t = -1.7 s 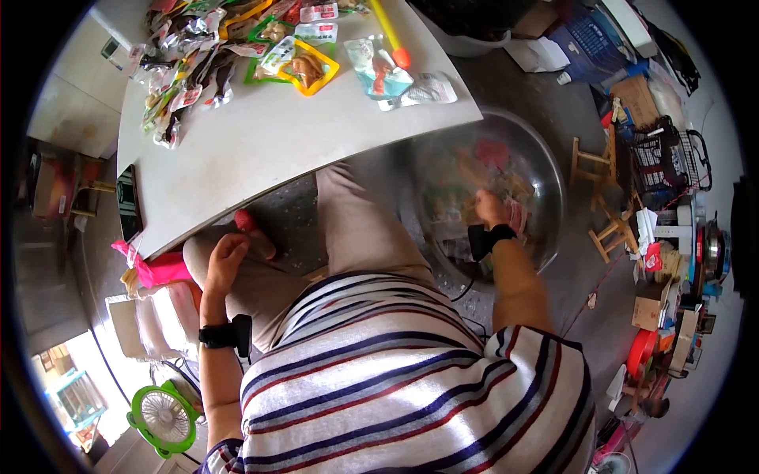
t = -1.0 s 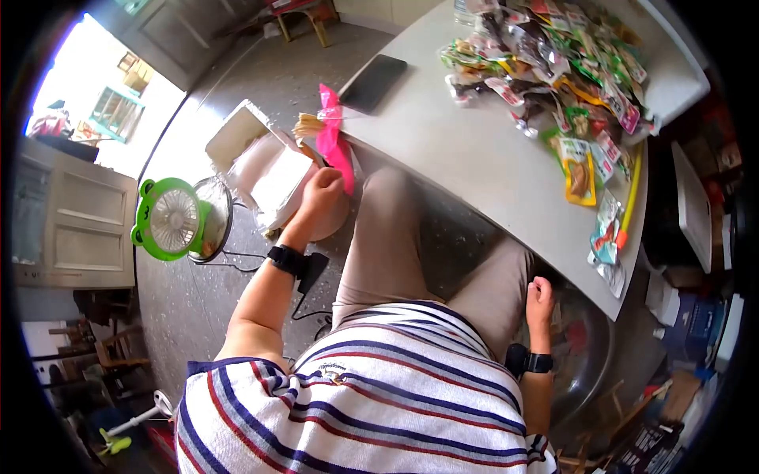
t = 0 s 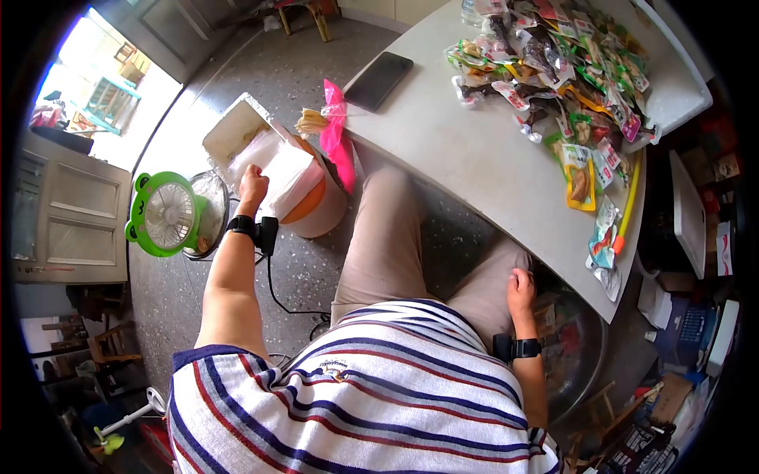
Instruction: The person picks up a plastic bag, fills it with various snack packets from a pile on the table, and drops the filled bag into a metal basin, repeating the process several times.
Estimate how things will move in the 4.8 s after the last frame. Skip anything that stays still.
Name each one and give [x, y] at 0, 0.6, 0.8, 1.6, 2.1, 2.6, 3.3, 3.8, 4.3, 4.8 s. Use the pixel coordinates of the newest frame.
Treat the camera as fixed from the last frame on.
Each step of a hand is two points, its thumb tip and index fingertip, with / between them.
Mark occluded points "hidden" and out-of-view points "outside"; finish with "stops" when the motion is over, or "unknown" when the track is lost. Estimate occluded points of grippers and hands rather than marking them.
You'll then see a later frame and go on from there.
clear plastic bag: [282, 175] [286, 175] [286, 175] [379, 172] [467, 172] [505, 181] [503, 172] [504, 177] stops
yellow snack packet: [578, 177] [578, 177] [578, 177] [578, 177] [578, 177] [578, 177] [578, 177] [560, 179] [541, 213] [534, 229]
left hand: [262, 176]/[260, 172] [281, 181]/[276, 184] [277, 173]/[278, 180] [314, 114]/[339, 108] [431, 124]/[428, 122] [515, 196]/[499, 189] [495, 174]/[489, 175] [499, 197]/[497, 182] stops
right hand: [513, 278]/[515, 271] [511, 277]/[513, 271] [510, 277]/[512, 270] [514, 248]/[516, 238] [531, 196]/[531, 191] [520, 179]/[521, 169] [551, 173]/[557, 167] [544, 202]/[557, 191] [542, 217]/[561, 208] [567, 218]/[577, 213]

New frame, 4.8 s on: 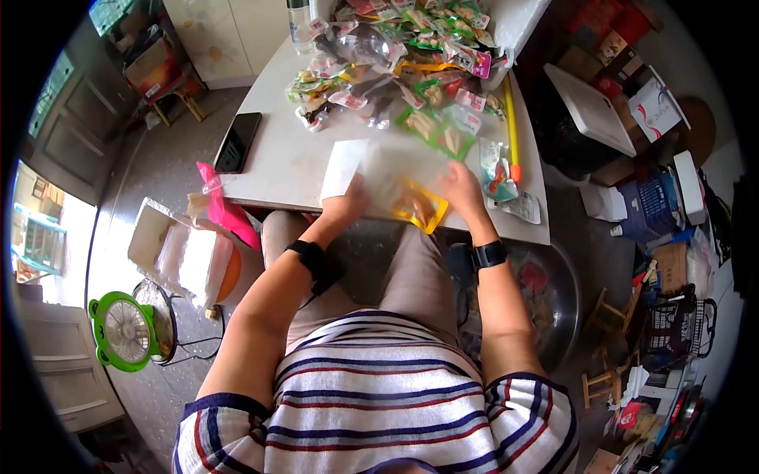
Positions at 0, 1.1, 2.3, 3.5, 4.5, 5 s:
clear plastic bag: [359, 175] [358, 174] [360, 176] [357, 180] [337, 175] [336, 168]
yellow snack packet: [415, 203] [436, 163] [439, 180] [386, 185] [343, 169] [341, 162]
right hand: [439, 177]/[450, 167] [447, 166]/[445, 151] [454, 188]/[456, 176] [405, 193]/[399, 187] [375, 176]/[369, 175] [376, 175]/[370, 174]

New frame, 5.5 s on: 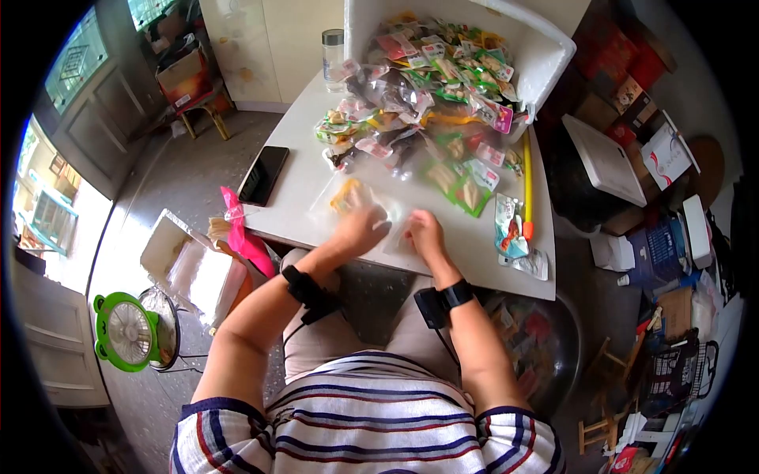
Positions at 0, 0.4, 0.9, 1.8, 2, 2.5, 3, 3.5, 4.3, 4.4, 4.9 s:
yellow snack packet: [355, 201] [362, 201] [362, 201] [362, 201] [362, 201] [356, 204] [362, 207] [359, 209] [352, 212] [353, 211] [357, 227]
yellow snack packet: hidden [344, 138] [342, 143] [372, 205] [385, 269] [437, 267] [432, 236] [411, 230] [369, 222] [368, 220] [371, 238]
left hand: [383, 226]/[377, 223] [341, 150]/[343, 143] [336, 160]/[335, 151] [337, 182]/[348, 183] [374, 249]/[380, 241] [390, 247]/[380, 237] [392, 241]/[387, 244] [398, 241]/[391, 244] [394, 256]/[386, 258] [393, 256]/[385, 257] [367, 169]/[367, 166]
right hand: [412, 222]/[410, 218] [419, 228]/[420, 221] [419, 227]/[421, 221] [438, 221]/[434, 213] [421, 261]/[414, 246] [460, 270]/[459, 260] [451, 249]/[454, 238] [426, 241]/[425, 230] [396, 241]/[391, 239] [400, 241]/[397, 240] [429, 240]/[432, 232]

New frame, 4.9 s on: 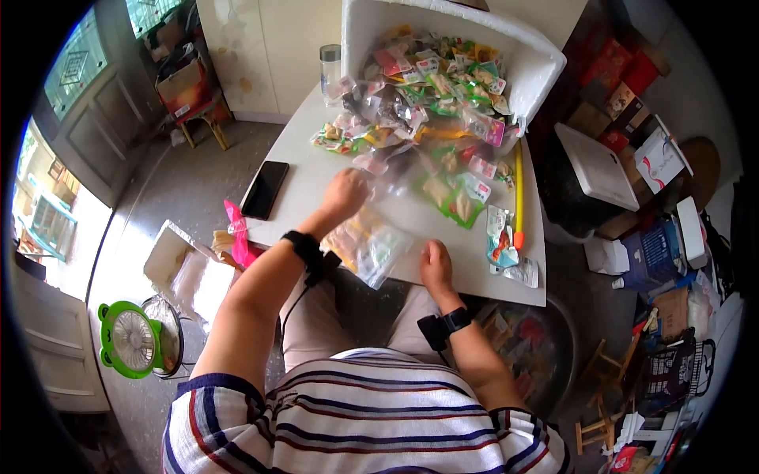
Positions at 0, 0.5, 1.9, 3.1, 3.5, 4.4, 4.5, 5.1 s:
yellow snack packet: [356, 241] [356, 241] hidden [347, 225] [351, 227] hidden hidden hidden
yellow snack packet: hidden hidden [389, 266] [432, 279] [428, 272] [388, 249] [385, 248] [375, 242]
left hand: [364, 186]/[364, 183] [365, 144]/[367, 140] [371, 240]/[373, 240] [382, 274]/[376, 263] [387, 267]/[382, 267] [402, 280]/[396, 280] [401, 283]/[396, 283] [387, 288]/[397, 271]
right hand: [423, 252]/[426, 244] [420, 252]/[423, 245] [425, 253]/[428, 239] [454, 293]/[455, 290] [450, 285]/[450, 283] [405, 266]/[404, 267] [405, 264]/[403, 265] [425, 262]/[427, 251]

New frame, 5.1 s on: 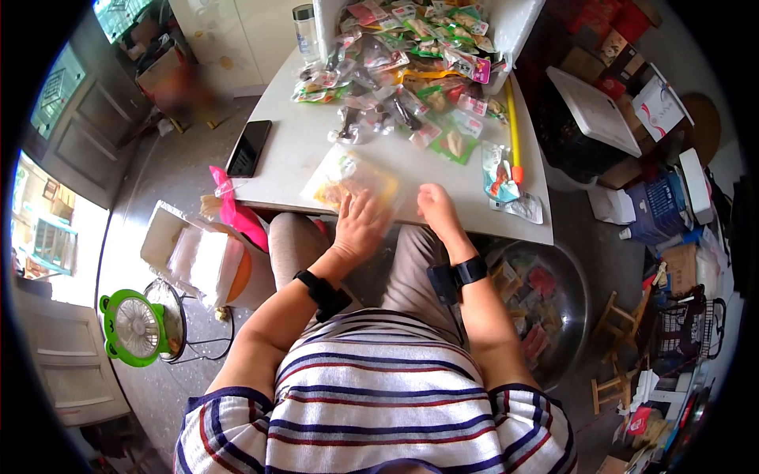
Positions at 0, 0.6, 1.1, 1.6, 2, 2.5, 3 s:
clear plastic bag: [350, 185] [383, 217] [481, 274] [524, 308] [516, 328] [517, 328] [521, 318]
left hand: [379, 228]/[387, 208] [366, 202]/[376, 188] [367, 257]/[372, 253] [348, 261]/[352, 258] stops
right hand: [418, 199]/[419, 187] [423, 211]/[424, 198] [501, 276]/[502, 273] [532, 308]/[535, 309] [528, 332]/[529, 332] [532, 334]/[533, 330] [530, 337]/[530, 333]

